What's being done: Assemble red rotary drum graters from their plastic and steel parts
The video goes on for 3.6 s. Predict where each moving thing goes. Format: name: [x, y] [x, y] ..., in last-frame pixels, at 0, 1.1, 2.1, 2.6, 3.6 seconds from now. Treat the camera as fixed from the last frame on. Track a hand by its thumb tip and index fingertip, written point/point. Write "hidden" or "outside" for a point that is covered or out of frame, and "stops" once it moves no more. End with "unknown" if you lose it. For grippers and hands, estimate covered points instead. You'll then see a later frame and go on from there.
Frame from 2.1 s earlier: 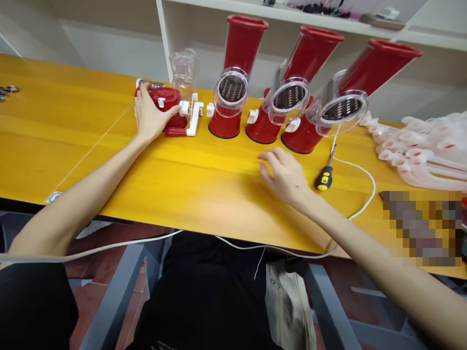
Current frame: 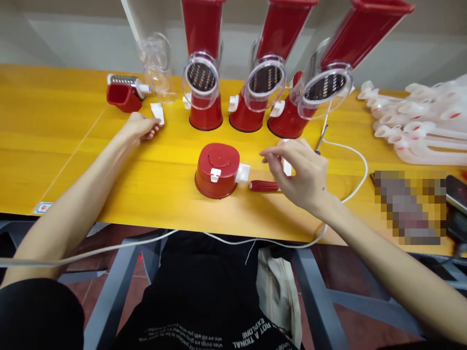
flat white handle cover: [158, 114] [267, 172] [273, 167] stops
red food pusher: [123, 97] [127, 101] [145, 148] stops
steel grating drum: [125, 82] [125, 82] [125, 82] [129, 95] [120, 103]
clear plastic grater housing: [156, 66] [156, 66] [159, 79] [160, 85] [164, 82]
left hand: [171, 115]/[160, 130] [139, 108]/[106, 93] [115, 104]/[94, 93] [121, 87]/[118, 97] [110, 95]/[113, 108]
right hand: [270, 160]/[265, 161] [266, 161]/[270, 149] [120, 76]/[107, 60] [149, 75]/[134, 59] [139, 87]/[148, 64]

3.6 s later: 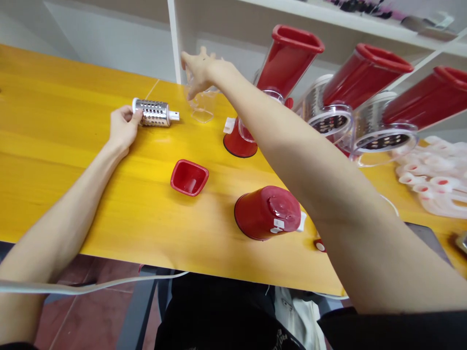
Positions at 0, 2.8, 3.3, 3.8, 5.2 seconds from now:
steel grating drum: [153, 113] [154, 98] [243, 180] stops
clear plastic grater housing: [202, 95] [311, 244] [313, 245] [309, 239] [304, 228]
left hand: [148, 106]/[142, 115] [160, 87]/[139, 95] [255, 191]/[240, 190] [228, 205]/[231, 184] [212, 195]/[183, 152]
right hand: [184, 102]/[195, 78] [296, 278]/[279, 249] [297, 279]/[280, 247] [289, 274]/[277, 241] [452, 284]/[415, 234]

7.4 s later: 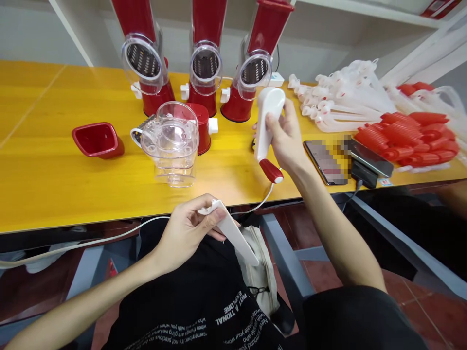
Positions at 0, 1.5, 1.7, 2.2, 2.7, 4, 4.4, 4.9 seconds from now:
white crank handle with red grip: [267, 131] [251, 229] [244, 222] [229, 186] [228, 180] [196, 183] [197, 186] [193, 184]
flat white handle cover: [233, 233] [245, 246] [238, 238] [225, 202] [226, 196] [205, 194] [198, 195] [198, 194]
clear plastic grater housing: [173, 143] [172, 148] [186, 141] [181, 133] [164, 134] [145, 124] stops
left hand: [230, 207]/[228, 219] [183, 185]/[168, 158] [192, 178]/[181, 160] [188, 170]/[180, 151] [174, 170]/[165, 152] [181, 202]/[198, 184] [186, 203]/[189, 181] [184, 196]/[189, 184]
right hand: [267, 112]/[267, 101] [242, 259]/[232, 243] [236, 252]/[228, 236] [217, 215]/[217, 210] [223, 202]/[223, 192] [195, 210]/[193, 198] [195, 199]/[193, 179] [200, 199]/[203, 179]

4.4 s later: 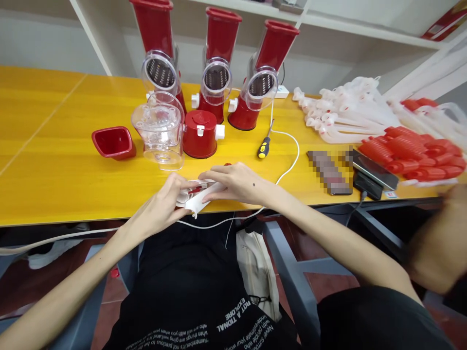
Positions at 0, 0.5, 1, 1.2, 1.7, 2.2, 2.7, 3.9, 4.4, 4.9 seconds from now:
white crank handle with red grip: [204, 189] [200, 186] [196, 182] [196, 183] [195, 180] [194, 180] [198, 181] [199, 184] stops
flat white handle cover: [205, 196] [206, 196] [203, 183] [202, 184] [203, 180] [203, 179] [205, 180] stops
left hand: [193, 204]/[197, 183] [192, 197]/[197, 186] [191, 188]/[189, 179] [198, 197]/[191, 175] [197, 189]/[192, 174] [193, 189]/[188, 175] [191, 190]/[186, 176] [189, 193]/[186, 179] [196, 193]/[185, 185] [196, 192]/[186, 183]
right hand: [202, 201]/[201, 182] [207, 200]/[211, 182] [211, 183]/[215, 180] [208, 184]/[211, 187] [208, 184]/[206, 175] [217, 183]/[212, 177] [217, 185]/[209, 173] [217, 184]/[208, 174] [220, 177]/[211, 177] [221, 176]/[210, 175]

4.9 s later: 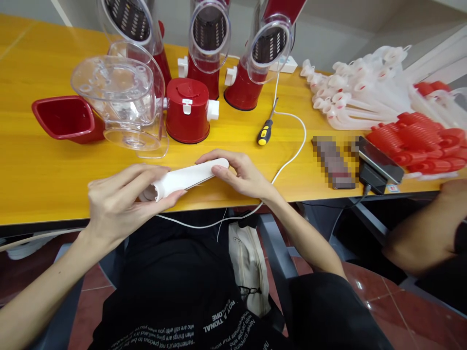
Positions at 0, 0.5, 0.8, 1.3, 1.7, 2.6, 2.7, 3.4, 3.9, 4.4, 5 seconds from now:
white crank handle with red grip: [185, 179] [187, 179] [191, 178] [194, 182] [197, 182] [202, 176] [205, 168] [204, 172] [202, 173] [200, 166] [199, 167]
flat white handle cover: [192, 176] [194, 177] [201, 177] [205, 189] [208, 190] [213, 175] [216, 166] [214, 168] [213, 169] [211, 165] [207, 165]
left hand: [179, 189]/[166, 178] [181, 191]/[168, 179] [171, 181]/[171, 168] [185, 198]/[179, 179] [188, 199]/[183, 181] [192, 197]/[185, 160] [190, 192]/[188, 158] [190, 177]/[204, 166] [199, 197]/[201, 173] [200, 197]/[178, 136] [199, 179]/[187, 160]
right hand: [211, 169]/[199, 167] [211, 168]/[201, 168] [219, 169]/[206, 165] [219, 194]/[218, 185] [221, 194]/[221, 187] [223, 176]/[226, 176] [225, 166]/[232, 173] [229, 164]/[230, 176] [228, 167]/[233, 177] [228, 167]/[235, 175] [205, 173]/[217, 176]

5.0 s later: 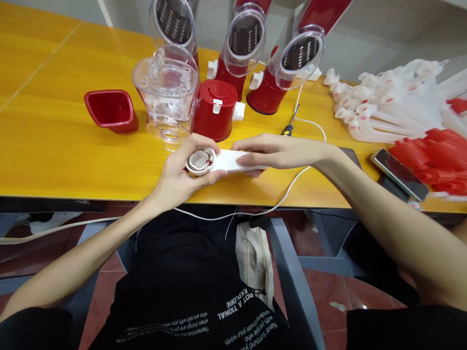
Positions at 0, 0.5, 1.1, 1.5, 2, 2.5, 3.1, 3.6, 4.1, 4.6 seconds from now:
flat white handle cover: [235, 160] [234, 158] [236, 156] [236, 158] [237, 163] [239, 162] [242, 162] [241, 165] [240, 166] [241, 170]
left hand: [227, 172]/[217, 154] [230, 170]/[223, 152] [229, 165]/[229, 144] [232, 169]/[226, 156] [235, 178]/[228, 157] [229, 173]/[230, 149] [234, 177]/[233, 151] [234, 185]/[234, 156] [231, 188]/[234, 167] [233, 184]/[217, 167]
right hand: [234, 167]/[241, 172] [213, 164]/[222, 150] [214, 163]/[232, 154] [215, 162]/[239, 155] [219, 168]/[238, 158] [222, 165]/[236, 155] [224, 166]/[244, 155] [224, 169]/[244, 160] [225, 176]/[238, 160] [234, 185]/[254, 170]

